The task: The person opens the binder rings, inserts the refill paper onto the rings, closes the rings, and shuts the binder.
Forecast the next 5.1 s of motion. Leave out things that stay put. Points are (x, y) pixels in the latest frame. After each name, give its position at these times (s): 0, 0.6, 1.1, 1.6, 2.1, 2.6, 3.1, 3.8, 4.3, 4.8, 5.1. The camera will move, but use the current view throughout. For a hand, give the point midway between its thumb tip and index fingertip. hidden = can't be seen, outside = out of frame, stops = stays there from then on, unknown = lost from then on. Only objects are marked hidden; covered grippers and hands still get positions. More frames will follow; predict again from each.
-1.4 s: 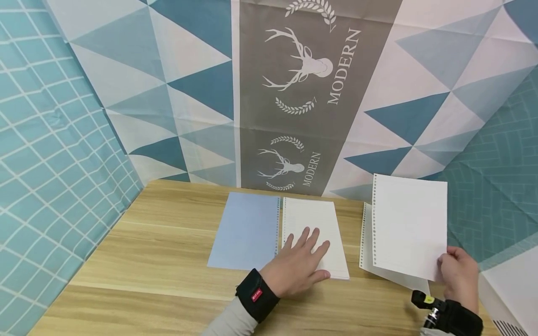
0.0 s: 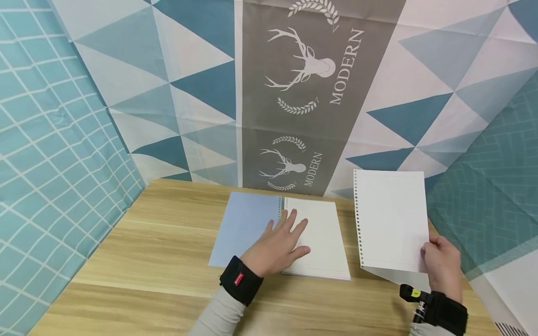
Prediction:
white hole-punched refill sheet: (392, 219) (382, 216) (377, 214) (369, 212) (357, 209) (352, 202) (339, 213) (330, 219) (328, 236) (324, 239) (325, 233)
left hand: (304, 235) (291, 225) (285, 221) (281, 219) unknown
right hand: (427, 242) (419, 237) (414, 234) (405, 231) (392, 227) (383, 224) (371, 225) (360, 228) (350, 234) (345, 245) (347, 239)

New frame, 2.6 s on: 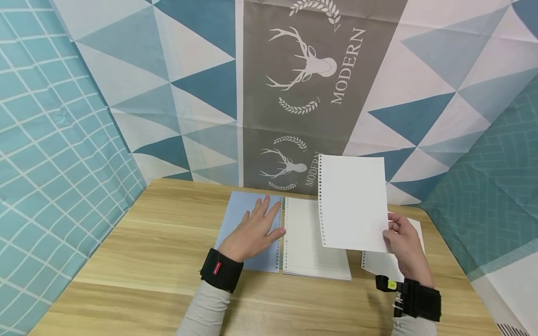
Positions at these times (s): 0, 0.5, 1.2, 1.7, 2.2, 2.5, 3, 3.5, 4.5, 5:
white hole-punched refill sheet: (353, 203) (340, 213) (331, 219) (329, 236) (325, 239) (326, 233) (324, 224) (320, 222) (316, 220) (315, 223)
right hand: (384, 225) (372, 225) (361, 228) (351, 234) (346, 245) (348, 239) (350, 230) (345, 228) (340, 226) (338, 227)

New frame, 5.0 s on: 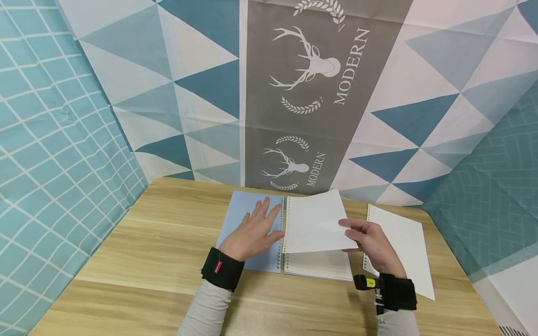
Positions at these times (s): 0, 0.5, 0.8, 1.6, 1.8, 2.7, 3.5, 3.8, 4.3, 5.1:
right hand: (341, 227) (342, 228) (341, 230) (338, 235) (338, 236) (338, 238) stops

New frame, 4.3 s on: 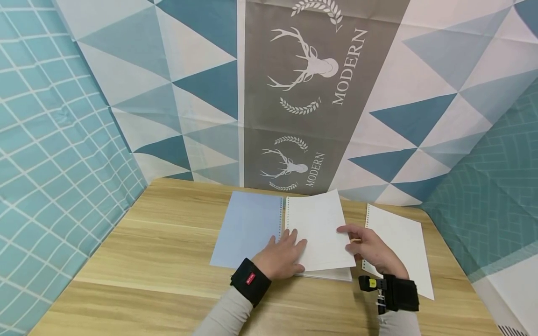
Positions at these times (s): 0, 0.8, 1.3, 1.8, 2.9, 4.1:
left hand: (301, 257) (298, 261) (293, 262) (288, 263) stops

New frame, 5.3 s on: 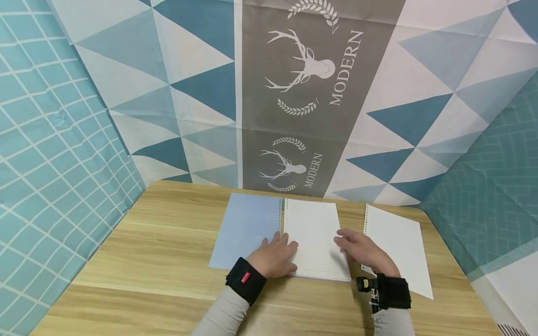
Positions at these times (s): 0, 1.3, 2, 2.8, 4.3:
left hand: (291, 262) (302, 233) (312, 238) unknown
right hand: (332, 238) (329, 218) (341, 215) (372, 215) (415, 251)

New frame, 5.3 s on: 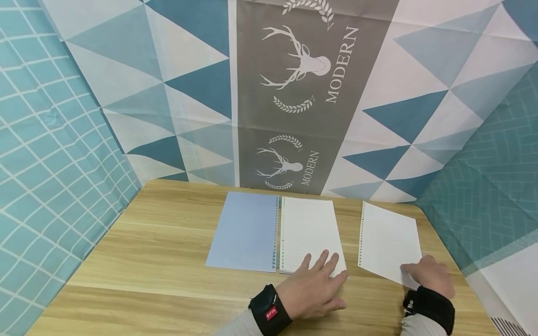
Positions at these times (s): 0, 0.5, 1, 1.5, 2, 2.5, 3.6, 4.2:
left hand: (345, 292) (344, 292) (336, 299) (335, 299) (333, 300) (331, 300) stops

